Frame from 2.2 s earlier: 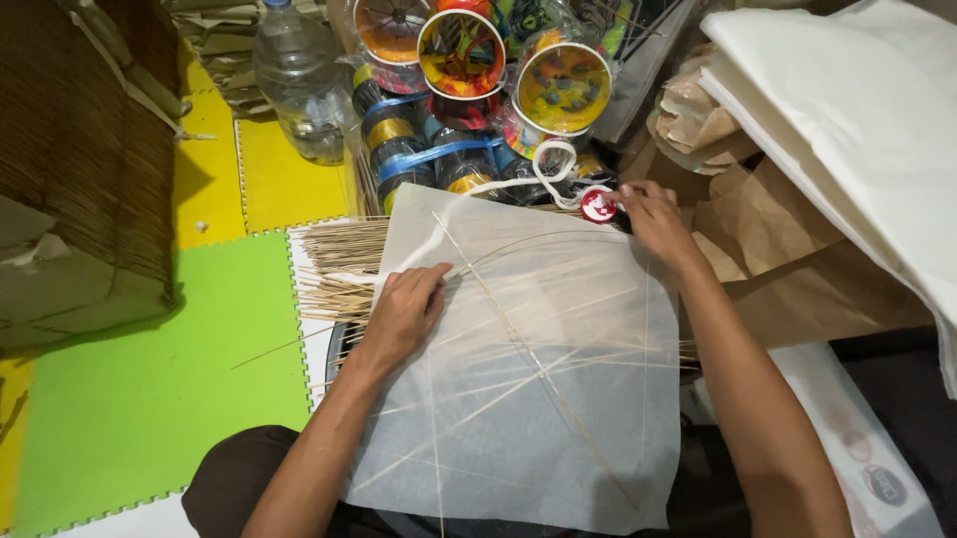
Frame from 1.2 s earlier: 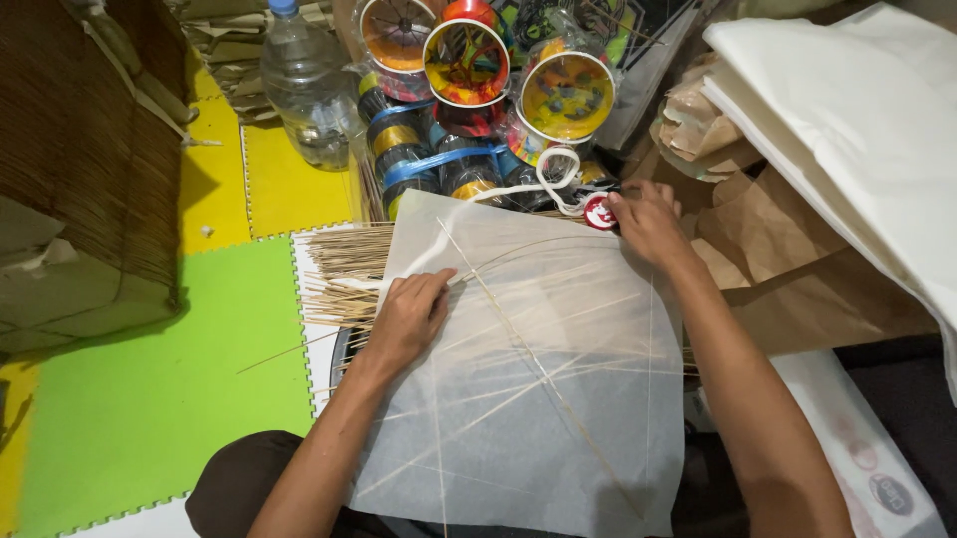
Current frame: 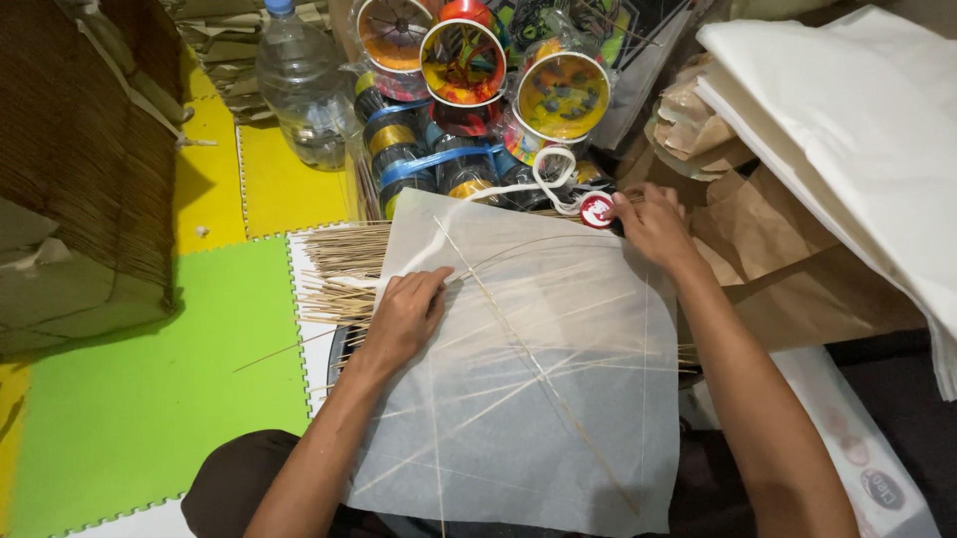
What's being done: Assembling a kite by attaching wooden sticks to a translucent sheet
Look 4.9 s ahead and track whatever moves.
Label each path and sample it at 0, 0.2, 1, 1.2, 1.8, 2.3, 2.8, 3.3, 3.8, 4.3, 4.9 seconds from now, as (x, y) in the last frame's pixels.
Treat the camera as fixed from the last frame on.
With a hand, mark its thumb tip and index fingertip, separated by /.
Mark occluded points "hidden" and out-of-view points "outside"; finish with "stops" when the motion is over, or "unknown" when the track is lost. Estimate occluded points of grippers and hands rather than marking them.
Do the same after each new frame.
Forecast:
right hand: (611, 195)/(611, 221) (610, 196)/(611, 222) (613, 194)/(607, 218) (625, 187)/(609, 206) (670, 189)/(618, 205) (629, 322)/(593, 315) (613, 397)/(585, 382) (576, 442)/(573, 416) (563, 440)/(565, 410) (563, 437)/(562, 408) (561, 436)/(561, 403)

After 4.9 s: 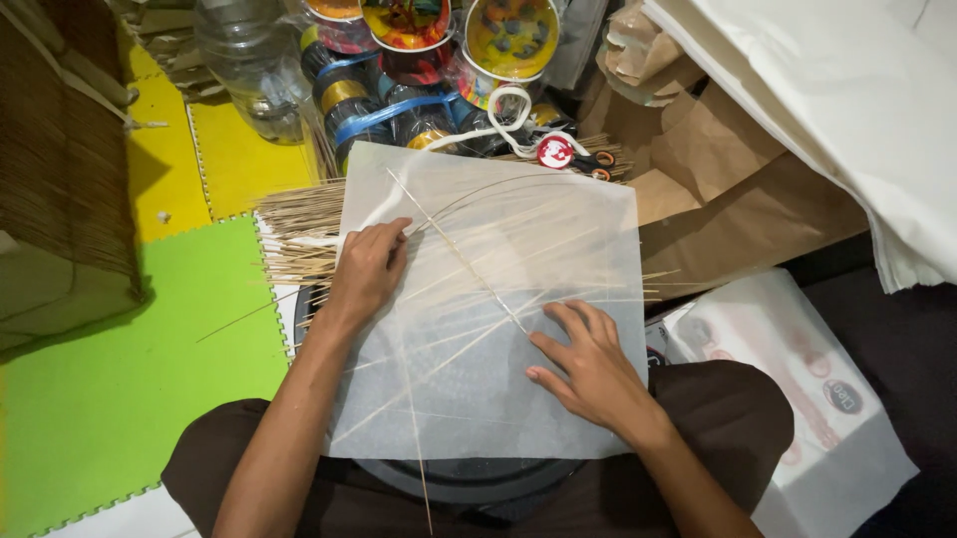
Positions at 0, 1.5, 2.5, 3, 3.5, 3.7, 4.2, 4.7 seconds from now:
right hand: (531, 371)/(530, 341) (534, 369)/(535, 345) (504, 352)/(504, 293) (504, 352)/(501, 299) (523, 368)/(517, 320) (530, 375)/(526, 330) (539, 374)/(533, 330) (556, 360)/(544, 318)

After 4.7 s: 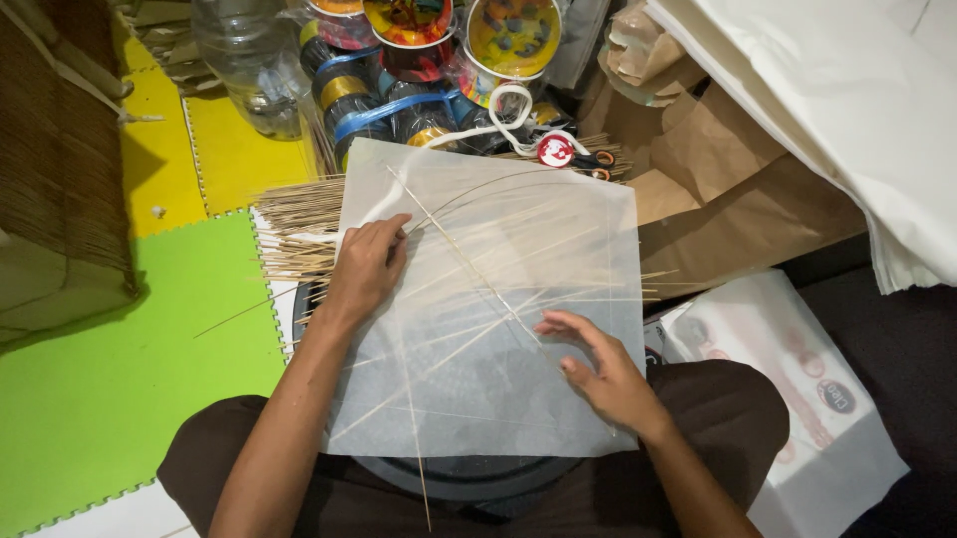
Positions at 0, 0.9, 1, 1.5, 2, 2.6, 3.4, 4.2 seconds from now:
right hand: (556, 359)/(545, 316) (556, 370)/(552, 341) (566, 335)/(565, 313) (567, 186)/(572, 158) (542, 175)/(554, 145) (541, 176)/(552, 149) (551, 162)/(559, 148) (593, 126)/(568, 139)

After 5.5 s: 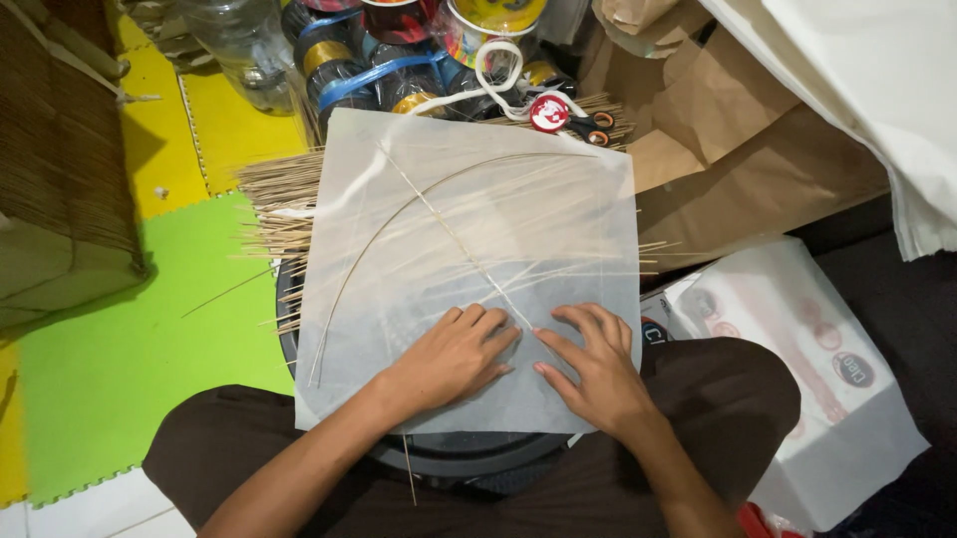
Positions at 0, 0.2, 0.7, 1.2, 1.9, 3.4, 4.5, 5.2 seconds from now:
left hand: (505, 369)/(513, 335) (505, 369)/(513, 335) (504, 370)/(512, 333) (502, 370)/(511, 335) (517, 332)/(517, 319) (540, 323)/(530, 326) stops
right hand: (540, 365)/(535, 335) (539, 366)/(535, 337) (538, 369)/(536, 341) (544, 378)/(543, 352) (541, 375)/(540, 346) (546, 379)/(546, 354) (560, 134)/(555, 107) (551, 133)/(559, 89)

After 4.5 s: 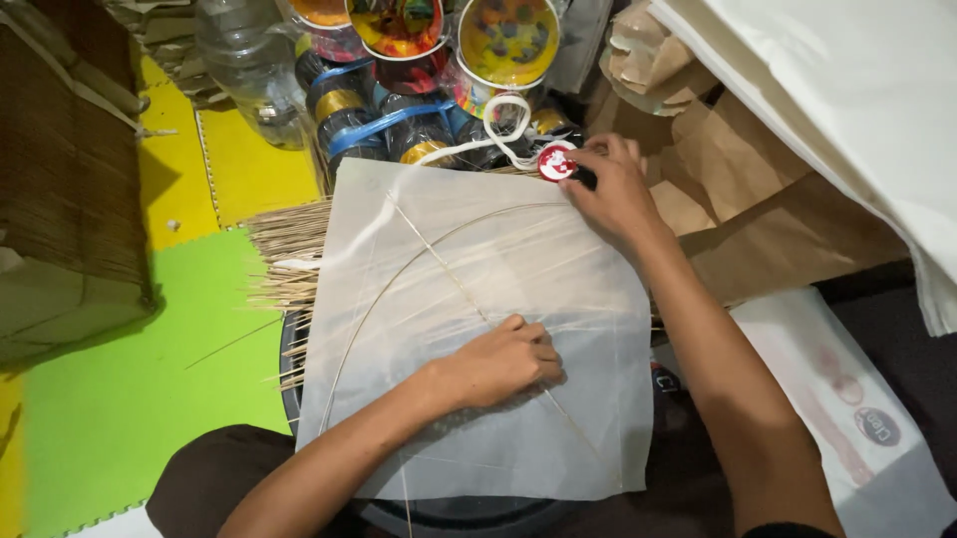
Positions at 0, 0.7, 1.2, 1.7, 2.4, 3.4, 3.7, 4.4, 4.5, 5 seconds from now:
left hand: (547, 387)/(542, 381) (545, 382)/(538, 384) (542, 392)/(547, 386) (541, 403)/(545, 392) (550, 404)/(569, 404) (552, 399)/(566, 401) stops
right hand: (568, 185)/(564, 159) (559, 183)/(568, 141) (667, 199)/(606, 209) (624, 415)/(587, 394) (573, 464)/(563, 428) (593, 472)/(594, 438) (574, 466)/(565, 424) (592, 466)/(581, 434) (596, 467)/(581, 440) (617, 468)/(595, 456)

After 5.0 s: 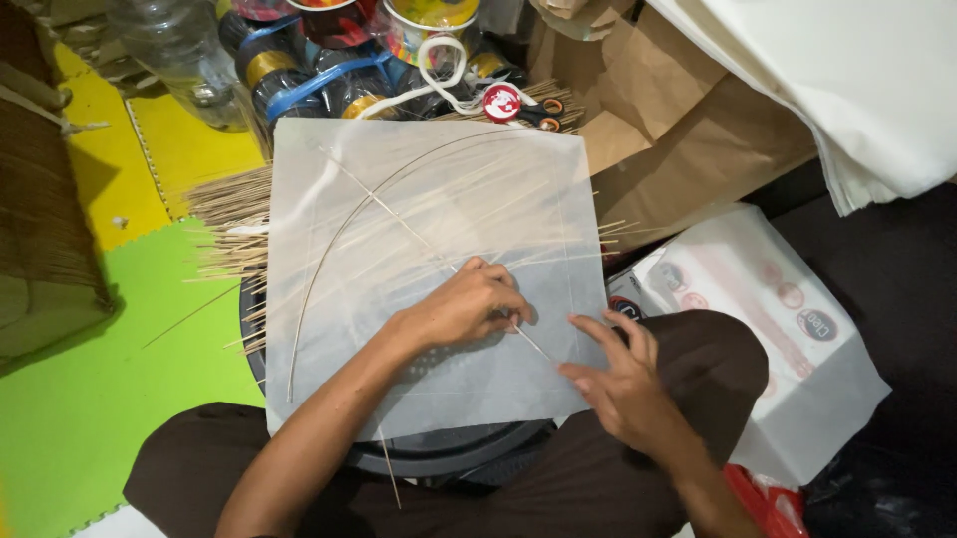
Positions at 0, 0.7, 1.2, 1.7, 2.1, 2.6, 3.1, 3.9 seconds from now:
left hand: (513, 327)/(528, 325) (512, 330)/(510, 323) (508, 328)/(514, 321) (510, 325)/(512, 320) (509, 315)/(513, 311) stops
right hand: (576, 379)/(557, 375) (519, 128)/(514, 109) (505, 123)/(502, 107) (539, 92)/(523, 89) (595, 262)/(570, 254) (563, 385)/(562, 362) (544, 371)/(544, 344) (575, 386)/(582, 374)

